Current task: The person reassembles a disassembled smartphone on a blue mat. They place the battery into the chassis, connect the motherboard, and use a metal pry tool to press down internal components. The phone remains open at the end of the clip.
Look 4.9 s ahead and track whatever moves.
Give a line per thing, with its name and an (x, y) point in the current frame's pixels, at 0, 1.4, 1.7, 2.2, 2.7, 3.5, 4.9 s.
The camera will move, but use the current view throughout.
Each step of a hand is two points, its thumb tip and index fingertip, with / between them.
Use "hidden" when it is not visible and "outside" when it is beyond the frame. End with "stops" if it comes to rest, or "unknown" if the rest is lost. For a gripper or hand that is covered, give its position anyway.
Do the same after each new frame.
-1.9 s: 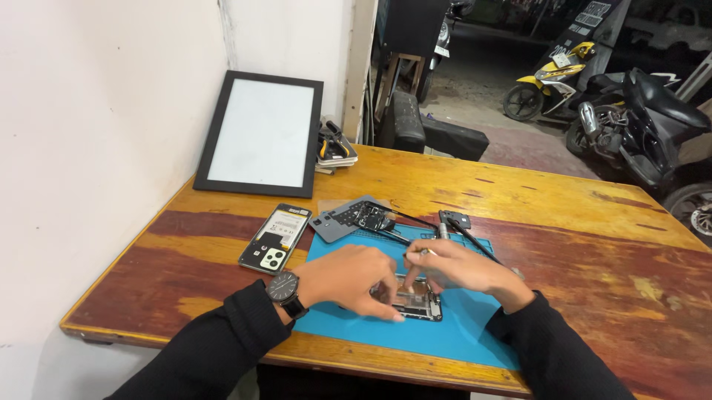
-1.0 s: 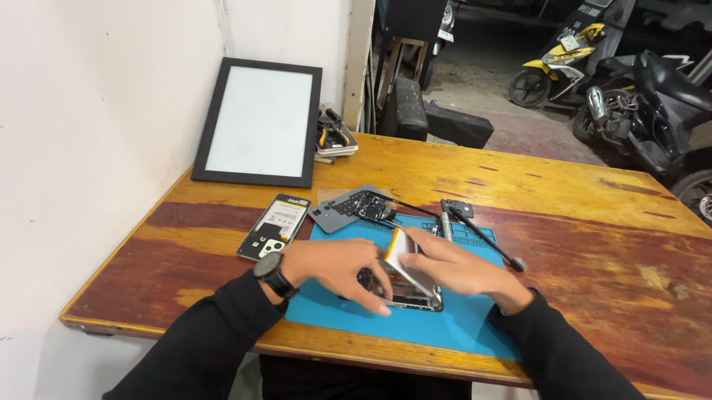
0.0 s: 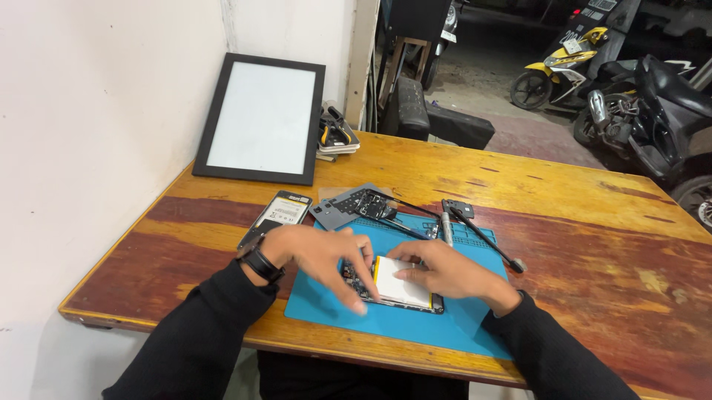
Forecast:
open smartphone chassis with motherboard: (394, 287) (389, 290) (387, 291) (388, 291) (389, 292) (391, 295) (386, 300)
left hand: (358, 311)/(374, 297) (356, 307)/(379, 267) (354, 307)/(377, 265) (352, 306)/(378, 262) (361, 307)/(386, 263) (361, 309)/(378, 265) (358, 313)/(360, 289)
right hand: (398, 276)/(387, 261) (401, 311)/(386, 258) (404, 316)/(386, 260) (400, 313)/(390, 269) (410, 315)/(395, 274) (407, 280)/(408, 271) (386, 276)/(384, 263)

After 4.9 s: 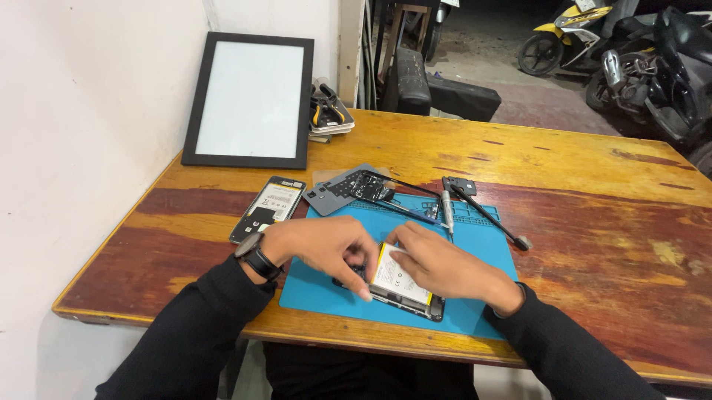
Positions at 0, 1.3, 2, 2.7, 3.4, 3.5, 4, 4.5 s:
open smartphone chassis with motherboard: (393, 286) (392, 271) (392, 273) (391, 276) (392, 279) (392, 279) (393, 272) (387, 271)
left hand: (364, 302)/(365, 275) (362, 292)/(372, 243) (359, 295)/(376, 240) (361, 295)/(371, 248) (359, 297)/(376, 239) (360, 297)/(375, 242) stops
right hand: (391, 259)/(389, 245) (393, 290)/(388, 243) (404, 282)/(386, 245) (398, 301)/(384, 263) (386, 267)/(373, 256) (389, 266)/(374, 256) (396, 257)/(371, 248) (392, 266)/(369, 252)

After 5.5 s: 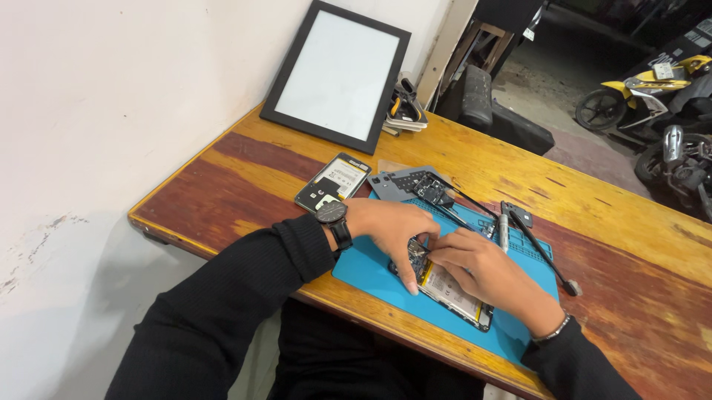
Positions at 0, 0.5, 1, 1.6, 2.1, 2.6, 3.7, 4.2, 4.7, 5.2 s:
white phone battery with yellow edges: (453, 291) (452, 291) (450, 290) (449, 294) (443, 296) (439, 297) (438, 292) (438, 292) (434, 293) (444, 252)
open smartphone chassis with motherboard: (444, 286) (442, 284) (441, 284) (439, 288) (435, 288) (428, 292) (426, 287) (426, 287) (426, 289) (443, 237)
left hand: (407, 295)/(427, 249) (406, 294)/(428, 247) (405, 293)/(426, 248) (404, 297)/(425, 251) (403, 299)/(421, 254) (424, 297)/(435, 261) (418, 193)/(415, 183) (408, 249)/(408, 243) (423, 237)/(400, 235) (457, 227)/(458, 218)
right hand: (440, 270)/(429, 258) (446, 271)/(432, 256) (445, 271)/(430, 257) (449, 282)/(428, 262) (441, 281)/(422, 266) (454, 318)/(457, 256) (485, 252)/(483, 247) (468, 246)/(466, 233) (413, 305)/(426, 259) (442, 237)/(460, 218)

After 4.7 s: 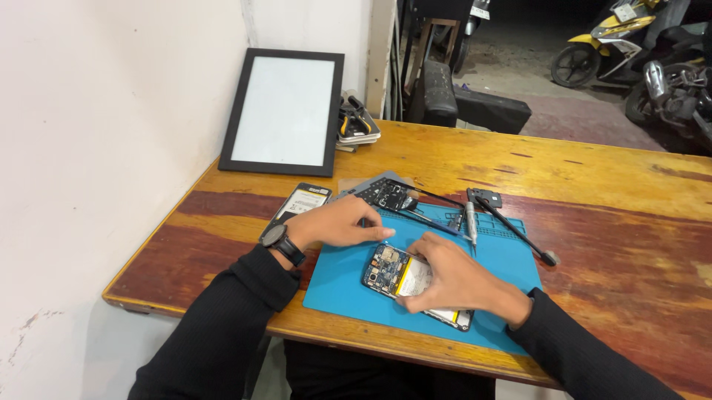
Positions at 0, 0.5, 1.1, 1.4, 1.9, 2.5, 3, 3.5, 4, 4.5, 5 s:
white phone battery with yellow edges: (425, 289) (423, 247) (404, 254) stops
open smartphone chassis with motherboard: (417, 287) (420, 233) (405, 240) stops
left hand: (396, 238)/(378, 241) (425, 221)/(427, 212) (423, 226)/(416, 206) (424, 228)/(417, 206) (423, 234)/(413, 201) (421, 231)/(411, 202) (422, 230)/(411, 197) (423, 228)/(410, 194) stops
right hand: (403, 305)/(410, 257) (414, 234)/(428, 212) (437, 225)/(422, 226) (440, 227)/(424, 217) (438, 228)/(425, 219) (434, 238)/(425, 212) (434, 234)/(426, 224) (444, 221)/(440, 202) (444, 218)/(439, 211) stops

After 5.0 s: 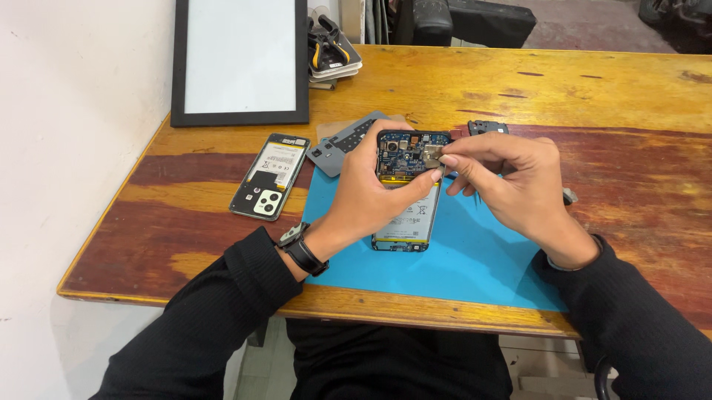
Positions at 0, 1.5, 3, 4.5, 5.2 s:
right hand: (452, 158)/(447, 151) (451, 167)/(444, 147) (445, 181)/(435, 158) (459, 166)/(447, 154) (457, 164)/(444, 158)

